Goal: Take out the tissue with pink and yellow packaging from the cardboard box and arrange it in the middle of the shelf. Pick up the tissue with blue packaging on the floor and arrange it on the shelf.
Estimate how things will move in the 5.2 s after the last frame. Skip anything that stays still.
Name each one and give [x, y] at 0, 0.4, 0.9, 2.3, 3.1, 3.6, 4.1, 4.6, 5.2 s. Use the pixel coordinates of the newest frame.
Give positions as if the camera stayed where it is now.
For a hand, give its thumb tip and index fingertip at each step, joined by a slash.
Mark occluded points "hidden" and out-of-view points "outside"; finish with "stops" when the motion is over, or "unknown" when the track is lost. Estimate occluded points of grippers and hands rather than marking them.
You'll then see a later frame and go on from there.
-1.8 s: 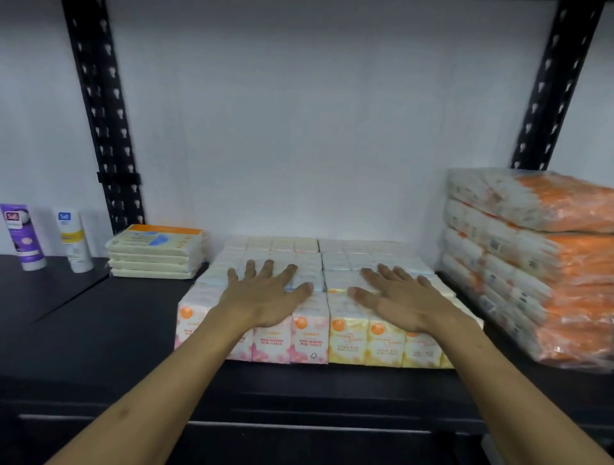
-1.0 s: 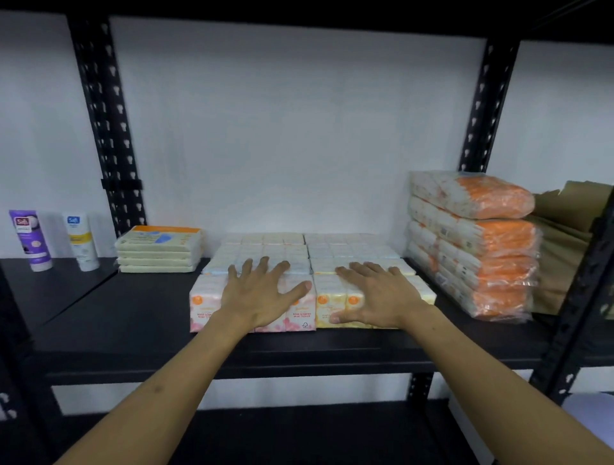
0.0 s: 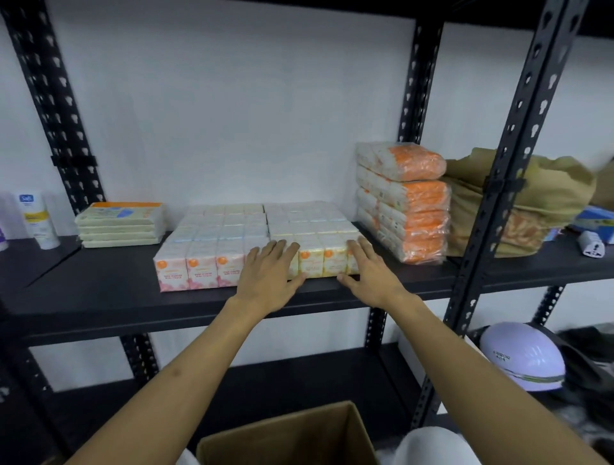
blue pocket tissue pack: hidden hidden hidden outside outside outside [444, 303] [179, 239] [148, 268]
blue pocket tissue pack: hidden hidden hidden outside outside outside [475, 325] [222, 237] [184, 236]
left hand: [304, 271]/[296, 243] [305, 271]/[295, 241] [355, 216]/[342, 196] outside outside outside [449, 314]/[440, 298] [188, 243]/[175, 231] [148, 261]/[138, 262]
right hand: [339, 275]/[349, 240] [339, 271]/[348, 242] [403, 212]/[414, 195] outside outside outside [476, 317]/[480, 310] [214, 232]/[218, 222] [172, 223]/[186, 230]

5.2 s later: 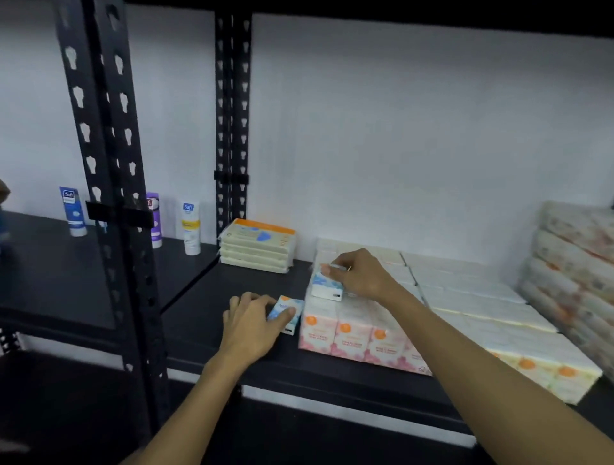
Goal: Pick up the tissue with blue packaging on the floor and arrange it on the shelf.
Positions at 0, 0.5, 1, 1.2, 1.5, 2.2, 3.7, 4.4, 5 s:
blue pocket tissue pack: [287, 313] [287, 317] [286, 320] [286, 321] [287, 323] [287, 326] hidden hidden hidden
blue pocket tissue pack: [328, 283] [291, 283] [292, 293] stops
left hand: [291, 306]/[275, 300] [294, 323]/[280, 303] [294, 333]/[281, 313] [293, 339]/[275, 310] [298, 339]/[282, 309] [284, 320]/[281, 305] unknown
right hand: [322, 267]/[330, 276] [281, 272]/[296, 268] [283, 294]/[296, 280] [284, 301]/[292, 287] [285, 300]/[295, 290] [346, 288]/[353, 283] unknown

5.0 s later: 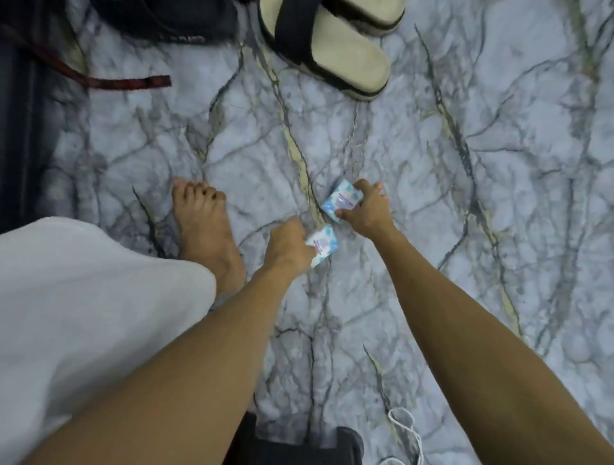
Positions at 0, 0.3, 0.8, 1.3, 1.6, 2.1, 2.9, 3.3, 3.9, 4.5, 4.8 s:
blue pocket tissue pack: [321, 244] [250, 233] hidden hidden hidden hidden hidden hidden hidden hidden hidden
blue pocket tissue pack: [342, 199] [355, 210] hidden hidden hidden hidden hidden hidden hidden hidden hidden
left hand: [311, 250]/[303, 240] [270, 243]/[245, 218] unknown
right hand: [336, 212]/[355, 189] [344, 223]/[370, 206] unknown

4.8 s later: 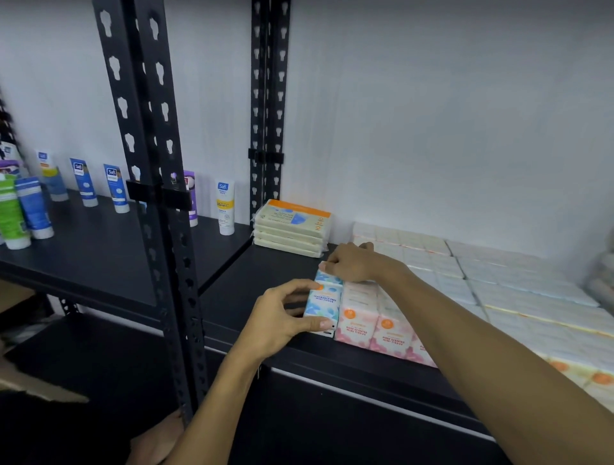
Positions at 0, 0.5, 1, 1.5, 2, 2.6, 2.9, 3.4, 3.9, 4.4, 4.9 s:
left hand: [330, 326]/[319, 289] [306, 288]/[312, 283] [308, 293]/[316, 285] [277, 220]/[264, 214] [263, 220]/[250, 219] [265, 220]/[251, 219] [262, 218]/[246, 211] [271, 216]/[243, 209] [452, 209]/[430, 185] outside outside
right hand: [318, 260]/[328, 268] [312, 268]/[323, 261] [317, 287]/[325, 272] [312, 232]/[328, 204] [304, 231]/[323, 218] [309, 247]/[317, 219] [301, 229]/[317, 215] [304, 217]/[332, 183] [535, 253]/[558, 224] outside outside

